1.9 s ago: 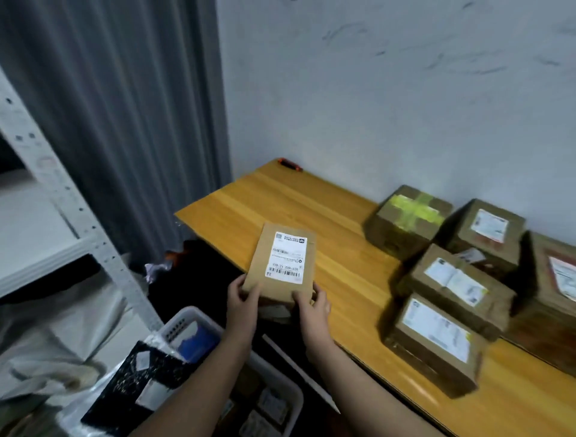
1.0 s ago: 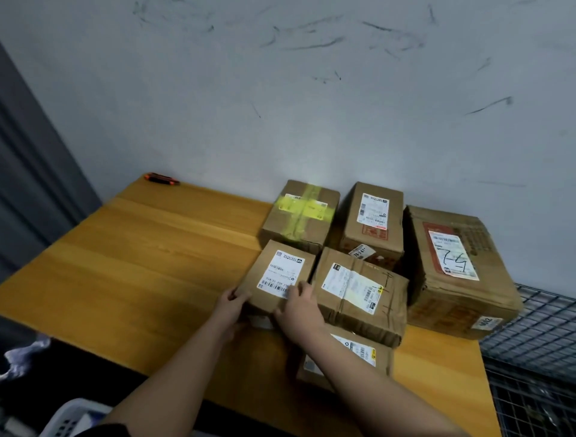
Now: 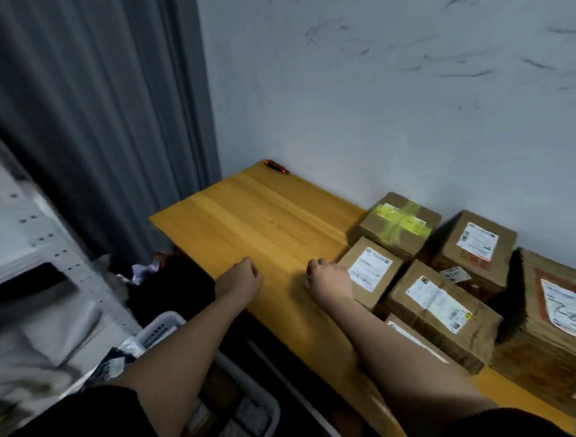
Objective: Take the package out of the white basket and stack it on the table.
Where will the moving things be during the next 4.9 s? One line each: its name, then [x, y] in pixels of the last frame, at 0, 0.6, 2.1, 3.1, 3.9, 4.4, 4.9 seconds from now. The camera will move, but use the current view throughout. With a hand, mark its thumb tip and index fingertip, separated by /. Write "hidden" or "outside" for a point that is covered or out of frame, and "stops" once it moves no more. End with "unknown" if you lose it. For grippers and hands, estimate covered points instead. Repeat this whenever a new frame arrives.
flat cardboard box with handwritten number on label: hidden outside outside [436, 259] outside outside [515, 219]
left hand: [256, 266]/[251, 271] [113, 423]/[100, 422] outside [402, 247]/[385, 243] [574, 263]/[539, 256] [573, 252]/[548, 248] [488, 210]/[467, 216]
right hand: [304, 274]/[310, 267] [177, 389]/[191, 369] [204, 419]/[214, 407] [477, 261]/[474, 269] outside outside [542, 227]/[548, 234]

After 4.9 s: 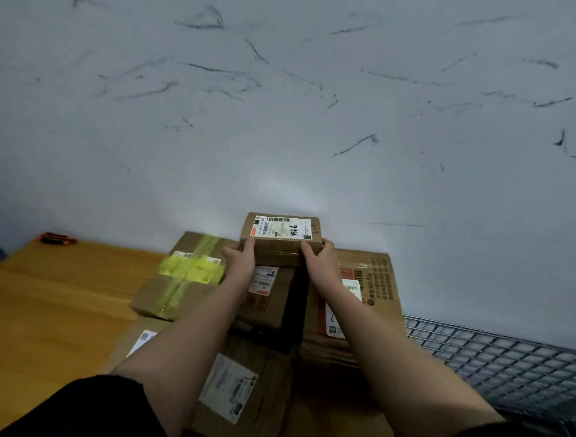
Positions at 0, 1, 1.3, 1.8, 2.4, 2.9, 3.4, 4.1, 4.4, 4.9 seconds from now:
flat cardboard box with handwritten number on label: [282, 235] [270, 235] stops
cardboard box with yellow tape band: outside outside outside outside outside outside outside outside [15, 428] [156, 341]
left hand: [250, 237]/[241, 247] outside outside outside outside outside outside outside outside outside/[15, 425]
right hand: [301, 240]/[319, 238] [101, 352]/[104, 364] outside outside outside outside outside outside outside [43, 414]/[130, 390]

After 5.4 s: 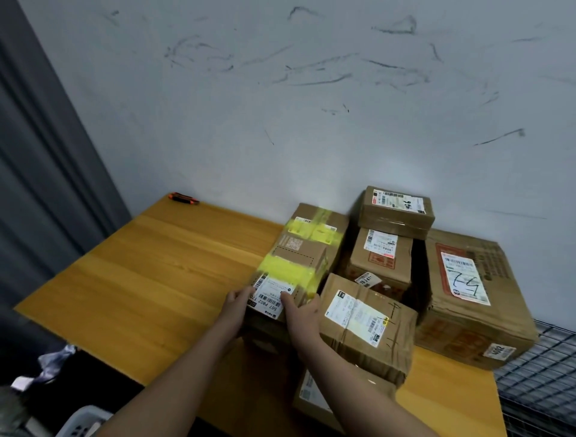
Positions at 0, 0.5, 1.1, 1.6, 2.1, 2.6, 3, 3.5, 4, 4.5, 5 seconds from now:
small cardboard box with wraparound label: outside outside outside outside outside outside outside [242, 333] [362, 230] [384, 235] [381, 234]
left hand: [254, 289]/[252, 293] [156, 305]/[168, 310] outside outside outside outside outside [202, 354]/[199, 348] [344, 245]/[324, 247] [372, 219]/[364, 230] [368, 222]/[354, 229]
right hand: [283, 291]/[314, 293] [217, 294]/[215, 279] outside outside outside outside outside [248, 349]/[275, 325] [369, 240]/[396, 242] [408, 230]/[413, 243] [415, 231]/[430, 238]

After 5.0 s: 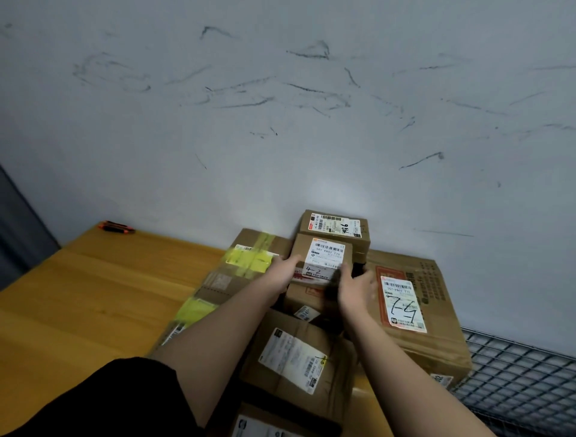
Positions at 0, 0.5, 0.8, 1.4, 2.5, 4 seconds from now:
small cardboard box with white label: outside outside outside hidden outside [244, 395]
left hand: [299, 253]/[288, 259] [83, 306]/[88, 313] outside outside outside [158, 390]/[158, 383]
right hand: [347, 261]/[364, 266] [154, 297]/[146, 297] outside outside outside [262, 370]/[296, 355]

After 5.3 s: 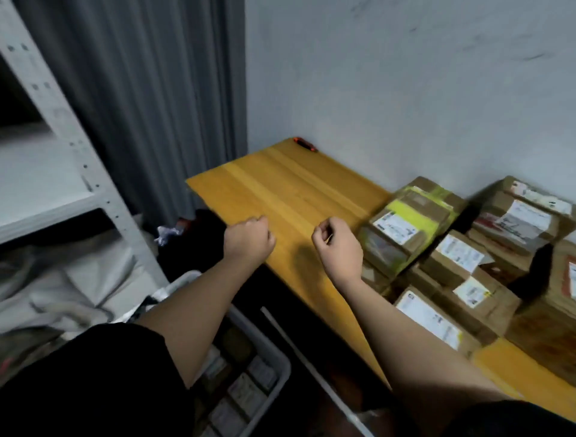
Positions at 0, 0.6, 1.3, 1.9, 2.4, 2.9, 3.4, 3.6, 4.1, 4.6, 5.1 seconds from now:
medium cardboard box with white label: [216, 370] [216, 370] [211, 376] [216, 387] [216, 321] [320, 239] [502, 258] [511, 279] [500, 287] [511, 287] [511, 287]
left hand: [267, 228]/[260, 231] [197, 395]/[191, 410] [210, 385]/[204, 394] [213, 395]/[208, 407] [197, 338]/[190, 334] [291, 241]/[286, 239] [489, 255]/[469, 251] [506, 276]/[479, 270] [498, 284]/[467, 279] [479, 253]/[456, 259] [299, 224]/[290, 224]
right hand: [314, 232]/[318, 238] [224, 373]/[232, 370] [217, 372]/[223, 368] [228, 387]/[241, 385] [230, 329]/[235, 329] [333, 243]/[338, 247] [533, 270]/[523, 278] [546, 287]/[530, 297] [537, 291]/[510, 301] outside [343, 240]/[346, 245]

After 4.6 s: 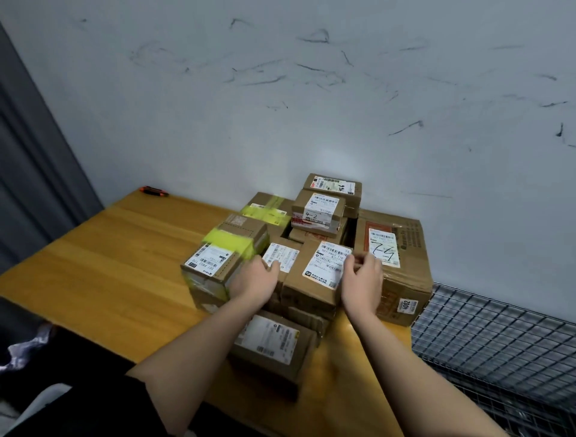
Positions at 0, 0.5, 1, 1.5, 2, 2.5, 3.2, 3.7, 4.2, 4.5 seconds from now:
small white padded envelope: outside outside outside outside outside outside [64, 330] [166, 212] [226, 177] [250, 192]
left hand: [274, 256]/[264, 267] [68, 303]/[62, 306] outside outside outside outside [44, 341]/[50, 331] [144, 226]/[145, 212] [204, 190]/[205, 182] [232, 202]/[234, 199]
right hand: [351, 252]/[352, 254] [122, 301]/[128, 305] outside outside outside outside [83, 318]/[84, 314] [188, 220]/[198, 209] [239, 190]/[250, 178] [256, 207]/[262, 198]

